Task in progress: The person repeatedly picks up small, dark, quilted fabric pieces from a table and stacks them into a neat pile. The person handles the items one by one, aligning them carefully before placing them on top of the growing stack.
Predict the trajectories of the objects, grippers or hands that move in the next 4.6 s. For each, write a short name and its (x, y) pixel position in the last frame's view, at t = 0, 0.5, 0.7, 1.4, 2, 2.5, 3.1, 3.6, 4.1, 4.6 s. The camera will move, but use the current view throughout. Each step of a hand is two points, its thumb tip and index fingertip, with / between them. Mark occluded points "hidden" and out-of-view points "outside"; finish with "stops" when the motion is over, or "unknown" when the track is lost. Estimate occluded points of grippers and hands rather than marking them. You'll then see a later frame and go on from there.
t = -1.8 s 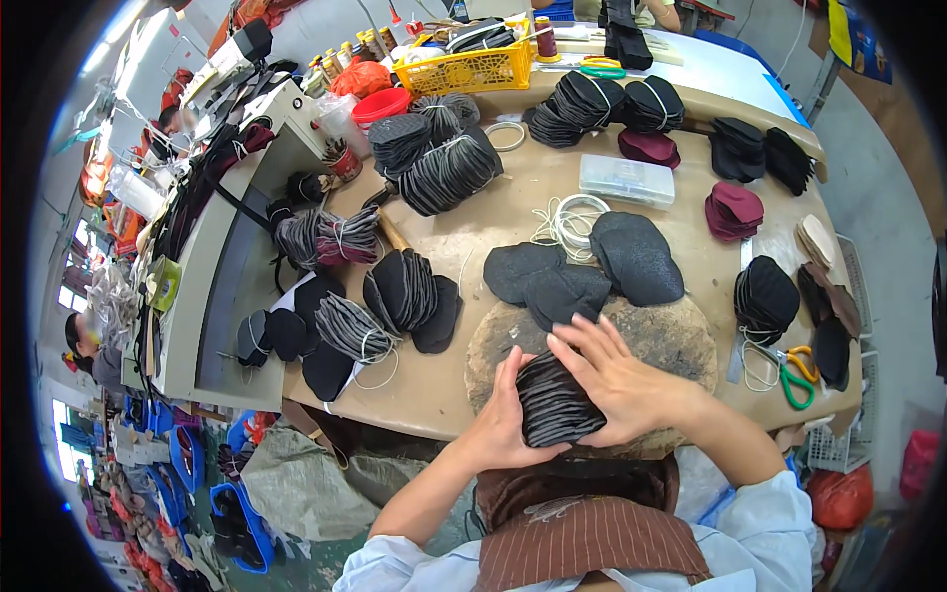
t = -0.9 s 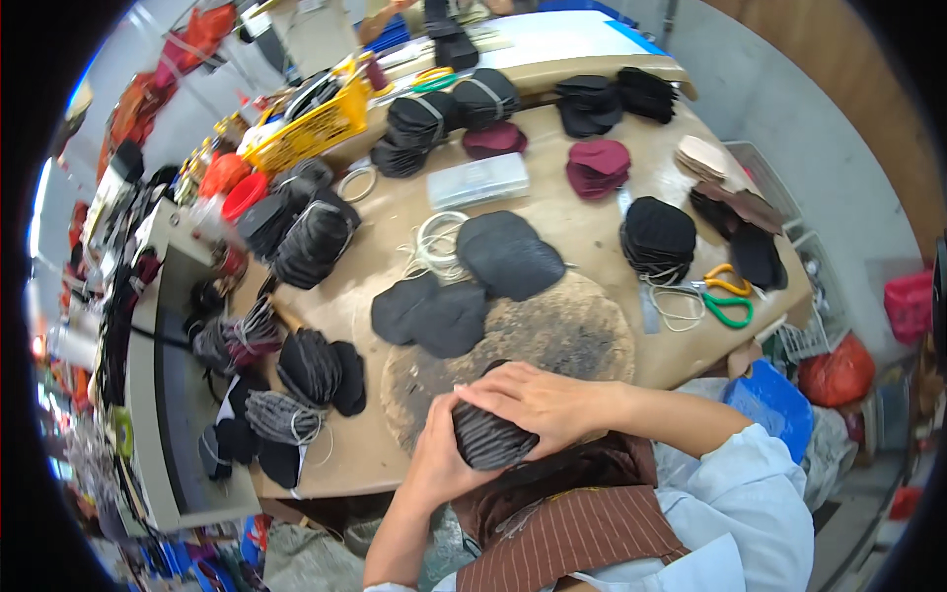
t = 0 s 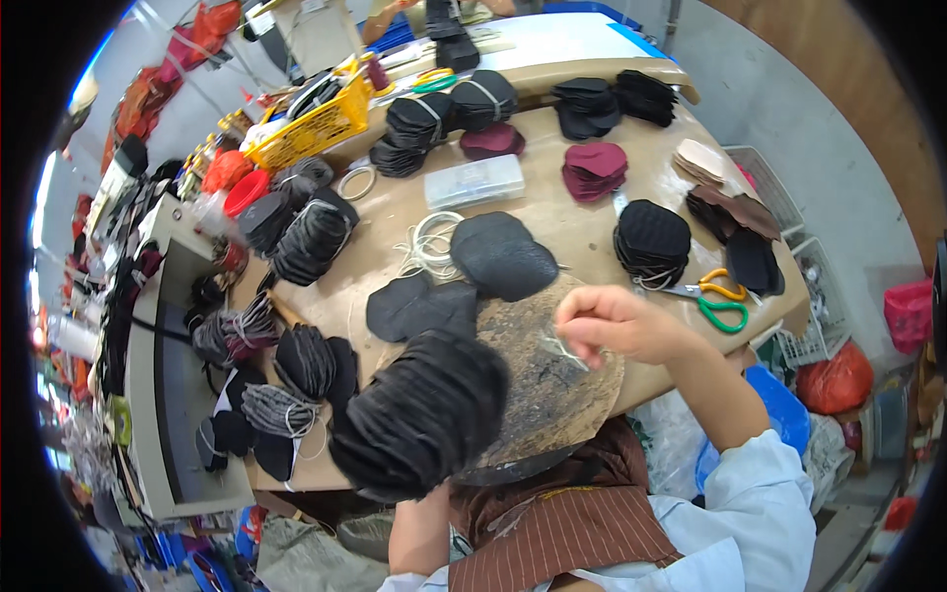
thick stack of dark fabric pieces: (420, 414) (432, 391) (494, 410) (521, 417) (453, 397) (404, 233) (464, 143) (452, 155) stops
white rubber band: (562, 348) (532, 332) (482, 434) (515, 405) (430, 391) (376, 201) (450, 126) (441, 128) (441, 128) hidden
white rubber band: (570, 355) hidden hidden hidden (549, 405) (549, 405) (549, 405) (549, 403) (553, 408) (624, 357)
small pile of dark gray pads: (442, 311) (442, 311) (442, 311) (442, 311) (442, 311) (452, 312) (462, 313) (413, 295) (378, 302) (378, 302)
thin stack of dark gray pads: (505, 256) (505, 256) (505, 256) (505, 256) (505, 256) (505, 256) (505, 256) (505, 256) (504, 241) (472, 361)
left hand: (387, 400)/(410, 367) (394, 409)/(425, 374) (473, 398)/(465, 374) (525, 451)/(496, 392) (447, 415)/(433, 382) (419, 282)/(383, 252) (452, 321)/(415, 295) (419, 304)/(404, 266) (488, 277)/(504, 242) (456, 407)/(481, 364)
right hand: (567, 325)/(560, 333) (569, 360)/(487, 293) (532, 499)/(443, 372) (522, 422)/(496, 328) (533, 403)/(502, 362) (457, 205)/(435, 203) (474, 121)/(497, 108) (557, 387)/(556, 368) (577, 393)/(584, 384) (655, 238)/(657, 236)

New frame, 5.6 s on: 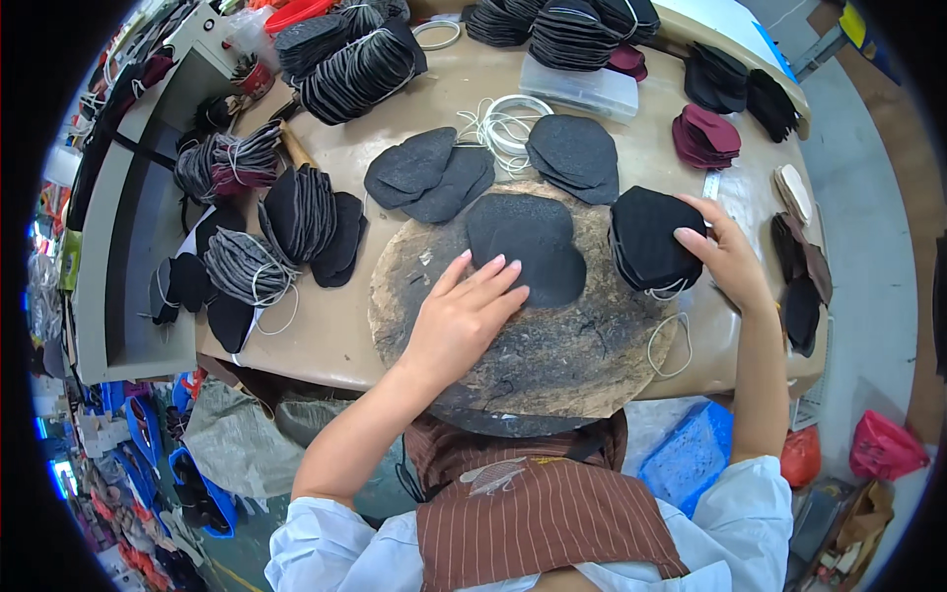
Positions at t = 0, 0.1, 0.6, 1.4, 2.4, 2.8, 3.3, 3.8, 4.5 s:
dark gray pad: (539, 266) (547, 305) (558, 366) hidden (438, 332) hidden hidden hidden hidden
dark gray pad: hidden hidden hidden hidden hidden (519, 228) (544, 356) stops
black quilted fabric piece: hidden (663, 235) (653, 298) (561, 369) (434, 337) (398, 322) stops
black quilted fabric piece: hidden hidden hidden (666, 234) (666, 234) (664, 234) (617, 356) (552, 362) (553, 359)
left hand: (504, 313)/(521, 291) (516, 355)/(534, 334) (536, 444)/(543, 405) (510, 450)/(511, 410) (434, 337)/(390, 282) (510, 275)/(516, 247) (532, 440)/(539, 409) (502, 440)/(505, 428) (545, 455)/(549, 394)
right hand: (681, 236)/(681, 204) (683, 235)/(688, 198) (686, 305)/(690, 277) (582, 363)/(584, 346) (665, 288)/(677, 260) (690, 242)/(703, 211) (648, 344)/(644, 328) (574, 358)/(575, 350) (570, 356)/(577, 352)

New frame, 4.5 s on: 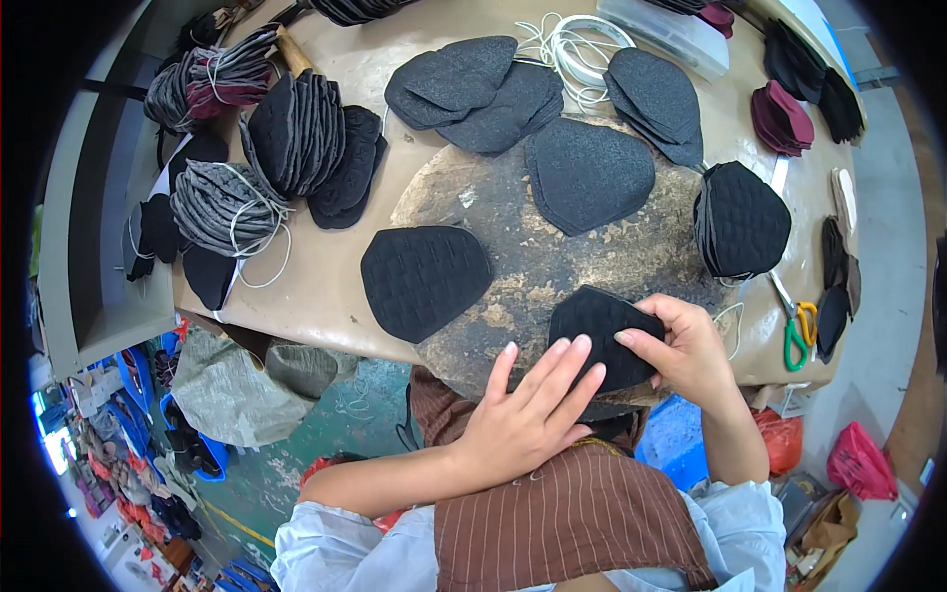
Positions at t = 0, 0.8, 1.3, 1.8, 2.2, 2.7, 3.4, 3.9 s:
black quilted fabric piece: (604, 334) (424, 272) (424, 272) (424, 272) (424, 272) (424, 272) (424, 272) hidden
black quilted fabric piece: (749, 218) (738, 219) (732, 248) (606, 340) (607, 339) (602, 340) (508, 358) (426, 260)
left hand: (573, 434)/(592, 372) (390, 270)/(342, 217) (547, 428)/(567, 393) (544, 428)/(563, 393) (550, 422)/(571, 383) (567, 431)/(561, 384) (455, 311)/(448, 253) (578, 359)/(606, 301)
right hand: (622, 333)/(628, 328) (752, 229)/(774, 190) (744, 268)/(764, 238) (631, 332)/(639, 314) (630, 332)/(640, 315) (640, 333)/(654, 322) (753, 230)/(776, 191) (748, 230)/(774, 192)

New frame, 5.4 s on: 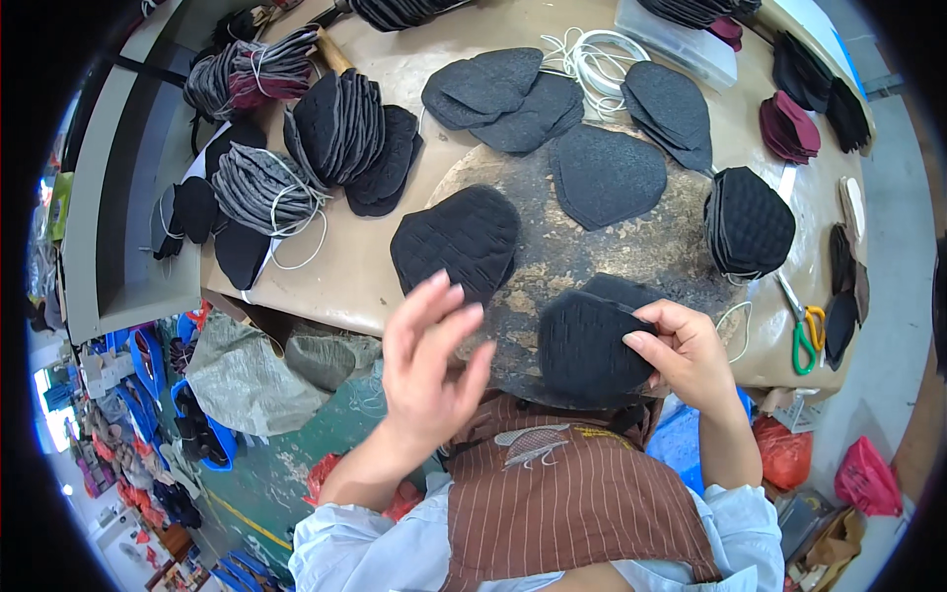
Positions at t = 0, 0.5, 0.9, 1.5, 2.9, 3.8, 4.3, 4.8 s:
black quilted fabric piece: (595, 345) (596, 341) (592, 339) (488, 295) (450, 259) (450, 259) (450, 259) hidden
black quilted fabric piece: (756, 219) (756, 219) (756, 219) (756, 219) (626, 325) (618, 322) (615, 358) (448, 249)
left hand: (481, 343)/(472, 309) (520, 413)/(521, 394) (567, 434)/(585, 388) (468, 287)/(411, 210) (565, 418)/(581, 374) (610, 417)/(619, 335) (598, 363)/(599, 303) (482, 312)/(480, 253)
right hand: (629, 338)/(629, 329) (624, 334)/(633, 321) (618, 335)/(631, 323) (736, 251)/(756, 225) (645, 319)/(648, 309) (654, 327)/(668, 318) (645, 383)/(668, 365) (758, 234)/(773, 204)

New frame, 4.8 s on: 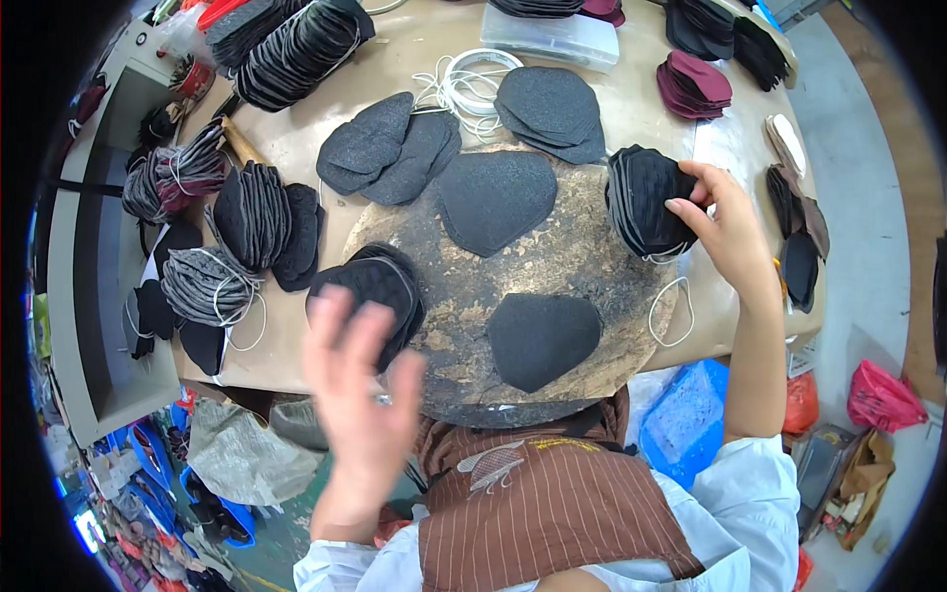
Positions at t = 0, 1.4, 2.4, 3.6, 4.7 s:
black quilted fabric piece: (658, 195) (552, 335) (422, 299) (382, 289) (382, 289)
black quilted fabric piece: hidden (661, 194) (661, 194) (563, 334) (554, 334)
left hand: (404, 357)/(379, 309) (537, 431)/(539, 378) (401, 283)/(387, 239) (528, 432)/(522, 404) (543, 417)/(518, 354)
right hand: (676, 205)/(686, 169) (564, 324)/(566, 314) (652, 296)/(658, 269) (577, 317)/(573, 299) (567, 310)/(578, 294)

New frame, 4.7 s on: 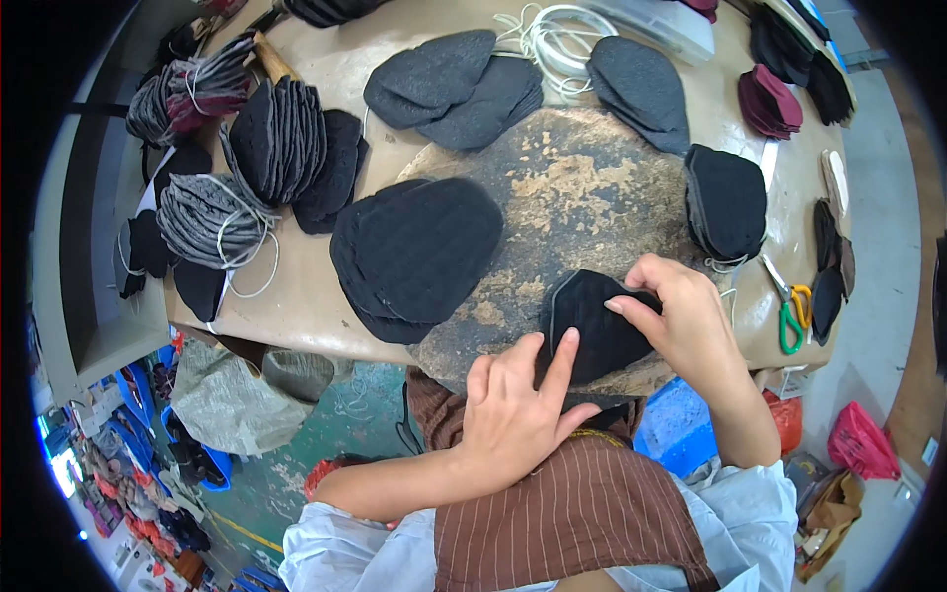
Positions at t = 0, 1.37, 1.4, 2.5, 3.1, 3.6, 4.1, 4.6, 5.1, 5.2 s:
black quilted fabric piece: (604, 324) (424, 268) (424, 268) (424, 268) (424, 268) hidden hidden hidden hidden hidden
black quilted fabric piece: (729, 200) (622, 331) (617, 329) (601, 325) (593, 321) (418, 257) stops
black quilted fabric piece: hidden (712, 170) (712, 170) (712, 170) (712, 170) (697, 167) (680, 312) (599, 331) stops
left hand: (575, 408)/(564, 341) (542, 416)/(561, 378) (541, 416)/(561, 379) (534, 403)/(562, 369) (579, 419)/(566, 354) (371, 247)/(333, 189) (424, 320)/(388, 272) (522, 415)/(526, 393) (552, 421)/(559, 368) (554, 424)/(558, 368)
right hand: (622, 301)/(637, 286) (640, 320)/(646, 296) (635, 319)/(640, 295) (613, 314)/(621, 291) (616, 309)/(633, 287) (709, 171)/(724, 139) (720, 289)/(722, 273) (619, 315)/(622, 303) stops

